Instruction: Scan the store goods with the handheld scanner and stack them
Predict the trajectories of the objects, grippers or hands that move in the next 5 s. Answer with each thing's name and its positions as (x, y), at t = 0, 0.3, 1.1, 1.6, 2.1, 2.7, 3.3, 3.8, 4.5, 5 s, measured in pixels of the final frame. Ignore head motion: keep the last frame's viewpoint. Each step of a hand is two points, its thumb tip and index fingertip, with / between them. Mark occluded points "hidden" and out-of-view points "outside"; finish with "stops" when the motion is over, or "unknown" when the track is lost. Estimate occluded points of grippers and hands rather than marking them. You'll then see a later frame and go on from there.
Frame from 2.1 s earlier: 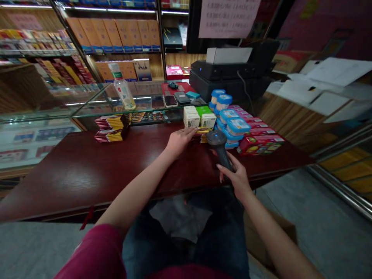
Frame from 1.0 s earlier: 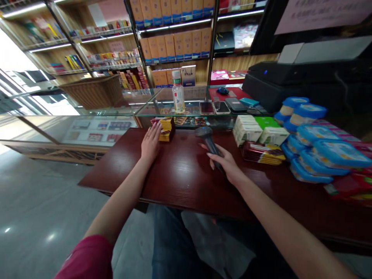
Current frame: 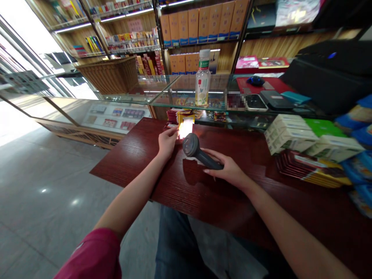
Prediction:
dark gray handheld barcode scanner: (199, 153) (207, 149) outside (352, 214) (209, 147) (202, 151) (243, 153) outside (324, 191) (207, 155)
maroon and yellow snack packet: (186, 127) (186, 126) (319, 163) (315, 159) (315, 159) (315, 159) (315, 159) hidden hidden hidden
maroon and yellow snack packet: hidden hidden hidden (183, 129) (179, 130) (186, 130) (191, 127) (317, 158) stops
left hand: (179, 131)/(179, 126) (180, 132)/(179, 127) (303, 168)/(323, 164) (231, 149)/(244, 136) (173, 135)/(178, 131) (183, 133)/(182, 131) (184, 134)/(185, 130) (296, 164)/(320, 159) (222, 146)/(234, 137) (176, 133)/(182, 128)
right hand: (204, 172)/(200, 149) (209, 169)/(206, 147) outside (340, 237)/(328, 221) (209, 162)/(205, 149) (203, 169)/(200, 151) (240, 173)/(238, 156) outside (315, 208)/(301, 193) (208, 170)/(204, 154)

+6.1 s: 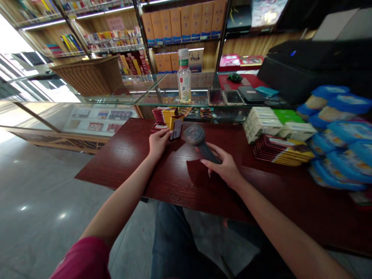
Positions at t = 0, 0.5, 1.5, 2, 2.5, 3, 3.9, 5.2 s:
dark gray handheld barcode scanner: (201, 144) (322, 177) (218, 145) (190, 148) (188, 148) (231, 152) outside (194, 145)
maroon and yellow snack packet: (177, 128) (271, 132) (281, 140) (281, 140) (281, 140) (281, 140) hidden hidden
maroon and yellow snack packet: hidden (171, 131) (166, 128) (166, 122) (171, 128) (185, 128) (287, 139) (285, 138)
maroon and yellow snack packet: hidden hidden hidden hidden hidden hidden (186, 136) (167, 131)
left hand: (172, 132)/(171, 128) (255, 141)/(265, 134) (173, 134)/(174, 123) (164, 127)/(165, 123) (167, 129)/(168, 126) (180, 130)/(178, 127) (290, 152)/(302, 146) (168, 136)/(169, 130)
right hand: (201, 161)/(200, 143) (307, 195)/(317, 178) (212, 160)/(216, 145) (191, 163)/(190, 148) (190, 164)/(189, 150) (228, 169)/(232, 153) (348, 205)/(338, 198) (189, 157)/(192, 154)

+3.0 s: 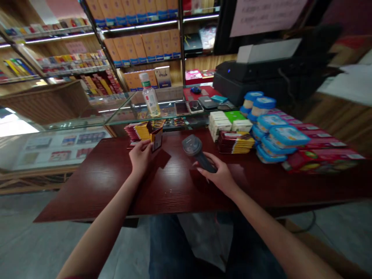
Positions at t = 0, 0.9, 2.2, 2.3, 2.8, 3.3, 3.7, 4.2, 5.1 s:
dark gray handheld barcode scanner: (198, 153) (284, 162) (166, 153) (166, 152) (161, 157) (165, 154) (222, 154) (291, 180) (184, 154)
maroon and yellow snack packet: (157, 139) (237, 134) (237, 133) (237, 133) (237, 133) (237, 133) (237, 133) hidden hidden
maroon and yellow snack packet: hidden (152, 148) (142, 146) (143, 144) (144, 141) (146, 142) (179, 133) (243, 135) (236, 131)
left hand: (153, 143)/(152, 140) (240, 143)/(247, 137) (145, 150)/(145, 144) (144, 148)/(144, 145) (142, 143)/(145, 142) (145, 146)/(147, 142) (176, 140)/(177, 135) (237, 141)/(247, 138) (134, 137)/(133, 124)
right hand: (197, 168)/(199, 154) (272, 173)/(269, 170) (163, 165)/(167, 162) (164, 165)/(167, 161) (163, 171)/(162, 160) (164, 169)/(164, 157) (216, 171)/(219, 162) (279, 191)/(278, 185) (182, 161)/(180, 162)

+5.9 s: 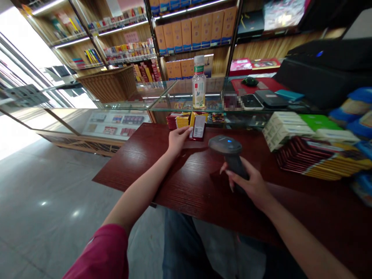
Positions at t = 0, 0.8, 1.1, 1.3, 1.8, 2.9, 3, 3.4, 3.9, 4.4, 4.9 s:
dark gray handheld barcode scanner: (231, 157) (226, 157) (255, 160) (330, 193) outside (218, 149) (216, 149) (214, 150) (217, 149) (275, 175) outside
maroon and yellow snack packet: (198, 126) (203, 133) (206, 137) (237, 165) (317, 193) (312, 188) (312, 188) (312, 188) (312, 188) (312, 188) hidden
maroon and yellow snack packet: hidden (178, 115) (178, 115) (178, 115) (178, 115) (181, 115) (181, 117) (196, 122) (199, 123) (218, 137) (322, 189)
left hand: (191, 128)/(190, 126) (197, 134)/(197, 132) (204, 141)/(206, 137) (223, 169)/(234, 167) (306, 199)/(312, 195) (173, 123)/(177, 118) (174, 123)/(178, 120) (191, 125)/(189, 124) (193, 129)/(191, 126) (213, 141)/(214, 138) (306, 191)/(319, 190)
right hand: (225, 170)/(226, 165) (220, 174)/(224, 165) (247, 172)/(250, 168) (316, 204)/(315, 200) outside (215, 147)/(209, 150) (213, 151)/(210, 151) (204, 159)/(208, 156) (207, 158)/(210, 153) (262, 182)/(259, 173) outside

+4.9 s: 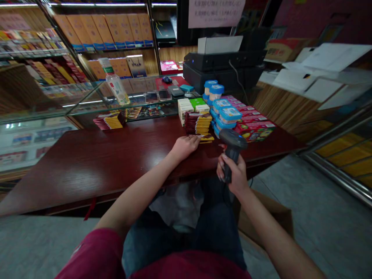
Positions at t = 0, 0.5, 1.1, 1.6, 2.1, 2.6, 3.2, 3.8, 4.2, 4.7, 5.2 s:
dark gray handheld barcode scanner: (232, 150) (183, 137) (143, 134) (143, 134) (143, 135) (150, 133) (228, 149) (153, 136) (143, 135) (140, 138) (144, 135)
maroon and yellow snack packet: (108, 116) (108, 116) (110, 117) (117, 120) (126, 124) (131, 123) (203, 137) stops
left hand: (195, 142)/(201, 139) (165, 136)/(171, 128) (105, 124)/(110, 121) (112, 126)/(114, 123) (120, 126)/(121, 122) (127, 126)/(128, 123) (197, 142)/(201, 140) (128, 133)/(124, 125) (129, 139)/(125, 133) (123, 130)/(126, 124) (126, 134)/(127, 126)
right hand: (221, 154)/(223, 149) (174, 142)/(177, 138) (136, 138)/(140, 137) (135, 142)/(143, 142) (136, 145)/(141, 144) (142, 141)/(148, 141) (217, 154)/(219, 148) (146, 143)/(149, 140) (137, 141)/(139, 139) (134, 147)/(141, 147) (137, 143)/(140, 140)

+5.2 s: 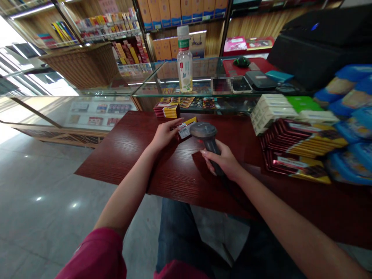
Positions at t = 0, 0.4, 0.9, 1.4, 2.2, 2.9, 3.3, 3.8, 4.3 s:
dark gray handheld barcode scanner: (209, 141) (296, 166) outside (250, 153) (198, 133) (200, 134) (324, 172) outside (235, 140)
maroon and yellow snack packet: (187, 128) (230, 132) (298, 163) (298, 162) (298, 162) (298, 162) hidden hidden hidden
maroon and yellow snack packet: (168, 102) (168, 102) (168, 102) (168, 102) (182, 107) (186, 110) (260, 139) (329, 172) (321, 170)
left hand: (181, 129)/(184, 120) (216, 137)/(225, 130) (283, 171)/(303, 172) (187, 122)/(194, 109) (175, 114)/(175, 110) (179, 116)/(179, 113) (232, 142)/(241, 134) (290, 171)/(305, 166) (180, 122)/(186, 107)
right hand: (199, 151)/(200, 145) (278, 174)/(275, 163) outside (238, 161)/(235, 148) (190, 142)/(191, 137) (190, 144)/(195, 141) (296, 175)/(297, 176) outside (225, 144)/(222, 136)

